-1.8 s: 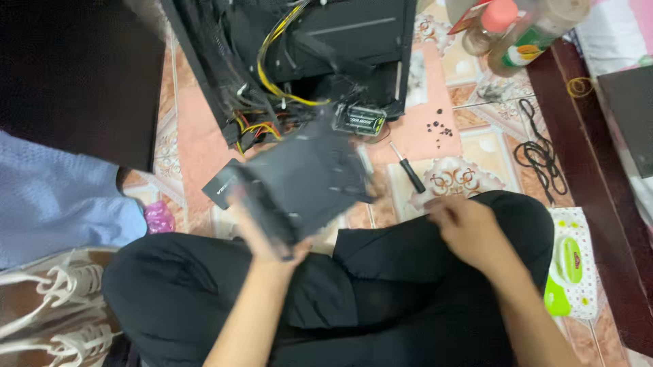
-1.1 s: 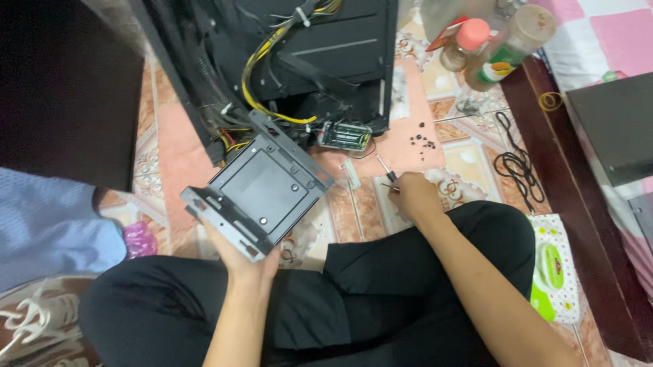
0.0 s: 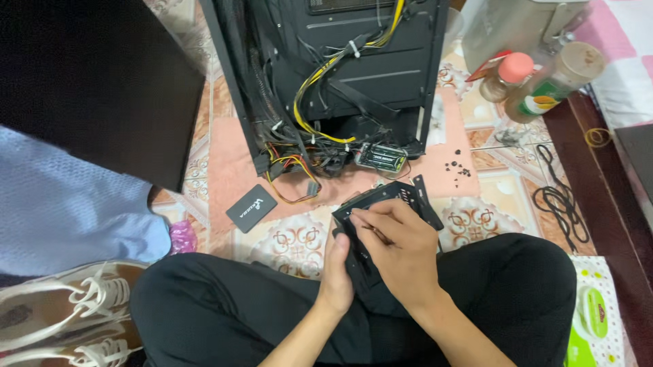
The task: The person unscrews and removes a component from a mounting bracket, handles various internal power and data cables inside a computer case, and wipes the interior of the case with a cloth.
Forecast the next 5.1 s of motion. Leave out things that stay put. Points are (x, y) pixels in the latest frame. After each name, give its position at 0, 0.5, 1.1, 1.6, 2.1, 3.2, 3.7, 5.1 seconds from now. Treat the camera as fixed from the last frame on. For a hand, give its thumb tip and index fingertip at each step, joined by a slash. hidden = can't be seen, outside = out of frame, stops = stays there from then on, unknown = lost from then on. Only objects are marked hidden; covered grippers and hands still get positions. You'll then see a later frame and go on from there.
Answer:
black metal drive bracket with hard drive: (388, 226) (383, 224) (393, 226) (392, 226) (392, 229) (380, 236) (384, 246) (388, 251)
small thin metal hex key: (375, 232) (381, 239) (390, 228) (401, 218) (396, 219) (368, 207) hidden hidden
left hand: (342, 233)/(353, 202) (351, 240)/(357, 194) (362, 251)/(367, 199) (373, 256)/(374, 205) (367, 247)/(374, 208) (329, 219)/(371, 205) (332, 208)/(371, 210) (341, 211)/(366, 199)
right hand: (355, 220)/(354, 212) (357, 223)/(354, 216) (365, 225)/(367, 227) (373, 227)/(376, 230) (369, 225)/(371, 229) (381, 217)/(379, 207) (373, 192)/(376, 209) (371, 208)/(371, 211)

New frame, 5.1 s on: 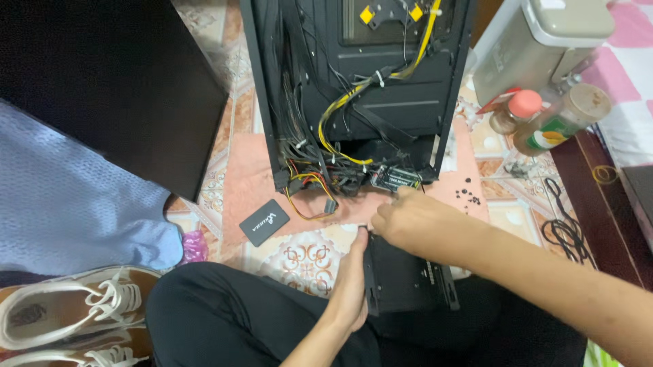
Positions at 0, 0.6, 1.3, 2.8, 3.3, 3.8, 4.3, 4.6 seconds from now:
black metal drive bracket with hard drive: (406, 273) (404, 275) (399, 283) (388, 247) (386, 241) (398, 238) (406, 277) (405, 280)
left hand: (362, 230)/(385, 220) (365, 229)/(384, 221) (378, 239)/(393, 248) (340, 229)/(375, 222) (323, 242)/(362, 221) (351, 244)/(385, 225) (406, 253)/(399, 245) (406, 253)/(401, 242)
right hand: (388, 230)/(388, 233) (394, 229)/(395, 236) (393, 248)/(392, 245) (434, 216)/(442, 219) (458, 277)/(458, 265) (433, 246)/(432, 243) (423, 252)/(425, 252) (414, 253)/(418, 255)

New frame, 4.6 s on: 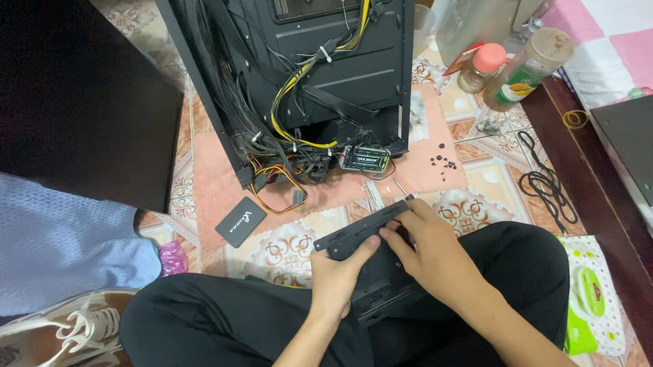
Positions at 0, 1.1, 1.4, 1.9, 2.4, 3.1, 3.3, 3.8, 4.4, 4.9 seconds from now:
left hand: (375, 235)/(370, 224) (366, 236)/(355, 222) (369, 240)/(364, 233) (369, 241)/(366, 236) (365, 240)/(362, 237) (363, 239)/(361, 236) (363, 239)/(360, 234) (364, 240)/(360, 234) (366, 238)/(360, 233) (368, 236)/(355, 224)
right hand: (384, 233)/(389, 235) (381, 238)/(381, 235) (388, 235)/(389, 233) (382, 237)/(386, 235) (380, 235)/(383, 234) (380, 236)/(380, 233) (379, 235)/(382, 231) (380, 235)/(378, 226) (381, 234)/(382, 232) (377, 234)/(382, 234)

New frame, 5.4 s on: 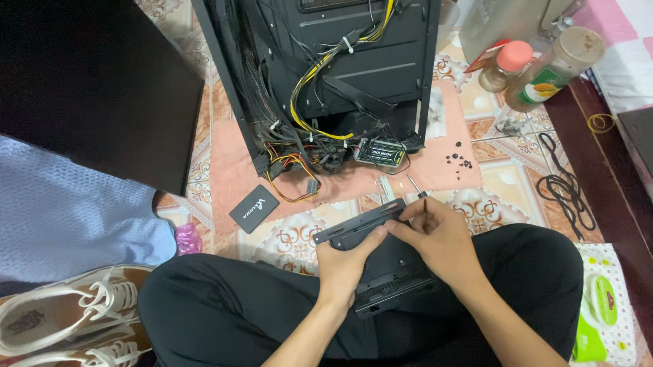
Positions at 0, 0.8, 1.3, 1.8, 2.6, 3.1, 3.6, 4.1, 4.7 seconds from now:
black metal drive bracket with hard drive: (380, 259) (345, 235) (337, 234) (339, 240) (345, 238) (351, 240) (357, 239) stops
small thin metal hex key: (424, 208) (363, 201) (352, 186) hidden hidden hidden hidden hidden hidden
left hand: (383, 227)/(370, 213) (340, 203)/(327, 215) (335, 201)/(323, 214) (333, 206)/(324, 221) (335, 214)/(328, 215) (344, 209)/(331, 219) (347, 215)/(335, 221) (353, 214)/(340, 220) (353, 217)/(341, 223)
right hand: (389, 223)/(403, 223) (379, 208)/(360, 198) (350, 198)/(359, 209) (353, 207)/(355, 214) (372, 205)/(366, 213) (353, 204)/(368, 209) (368, 213)/(370, 216) (370, 212)/(375, 215) (369, 210)/(378, 209)

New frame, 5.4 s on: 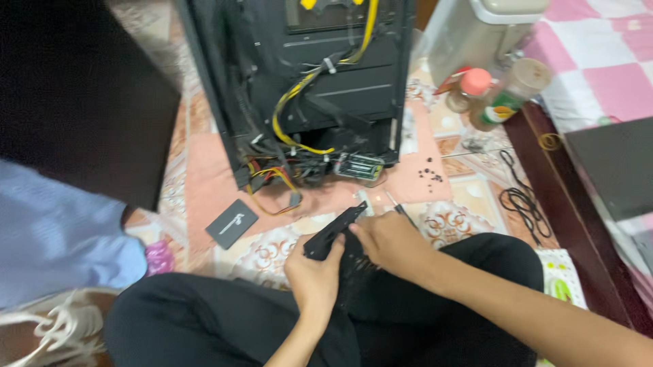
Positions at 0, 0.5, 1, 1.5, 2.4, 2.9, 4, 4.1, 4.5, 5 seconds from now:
black metal drive bracket with hard drive: (345, 250) (351, 248) (374, 259) (370, 257) (350, 252) (318, 242) (314, 252) stops
red, yellow and black power adapter cable: (272, 190) (272, 190) (272, 190) (272, 190) (272, 190) (266, 194) (183, 163) (184, 161) (187, 168) (196, 180)
tied bundle of black and yellow power cables: hidden hidden hidden hidden (309, 175) (309, 175) (275, 179) (276, 181) (278, 185) (306, 202)
left hand: (338, 237)/(327, 238) (345, 250)/(351, 226) (377, 263)/(396, 257) (387, 257)/(395, 240) (321, 253)/(315, 241) (257, 204)/(244, 205) (151, 184)/(153, 175) (155, 181)/(156, 172) (150, 186)/(163, 174) (217, 189)/(203, 201)
right hand: (353, 227)/(369, 241) (412, 231)/(410, 248) (460, 207)/(470, 197) (411, 247)/(402, 209) (361, 266)/(375, 235) (323, 253)/(332, 227) (247, 181)/(249, 196) (248, 187)/(253, 201) (270, 188)/(270, 201) (310, 214)/(314, 223)

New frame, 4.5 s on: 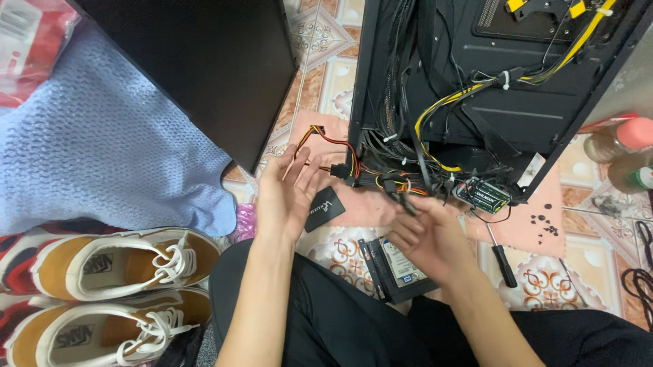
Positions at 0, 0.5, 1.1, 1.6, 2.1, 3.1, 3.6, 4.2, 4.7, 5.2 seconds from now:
red, yellow and black power adapter cable: (321, 148) (319, 160) (327, 185) (332, 192) (352, 191) (355, 182) (357, 167) (378, 142) (445, 213) (446, 249)
tied bundle of black and yellow power cables: (401, 191) (418, 215) (445, 230) (427, 224) (398, 201) (404, 196) (407, 197) (404, 195) (413, 199) (414, 216)
flat black SATA data cable: hidden (433, 176) (448, 178) (437, 182) (426, 184) (432, 203) (436, 209) (442, 220) (451, 217) (499, 217)
left hand: (292, 159)/(295, 147) (343, 177)/(317, 182) (360, 176)/(349, 191) (361, 183)/(356, 187) (379, 192)/(373, 193) (390, 192)/(374, 190) (381, 180)/(377, 192) (377, 181)/(371, 194) (444, 215)/(427, 218) (434, 263)/(435, 260)
right hand: (407, 196)/(404, 210) (431, 233)/(433, 244) (469, 247)/(479, 254) (446, 248)/(448, 258) (448, 226)/(442, 223) (450, 205)/(449, 200) (460, 220)/(456, 212) (458, 229)/(459, 221) (472, 233)/(474, 233) (521, 213)/(515, 216)

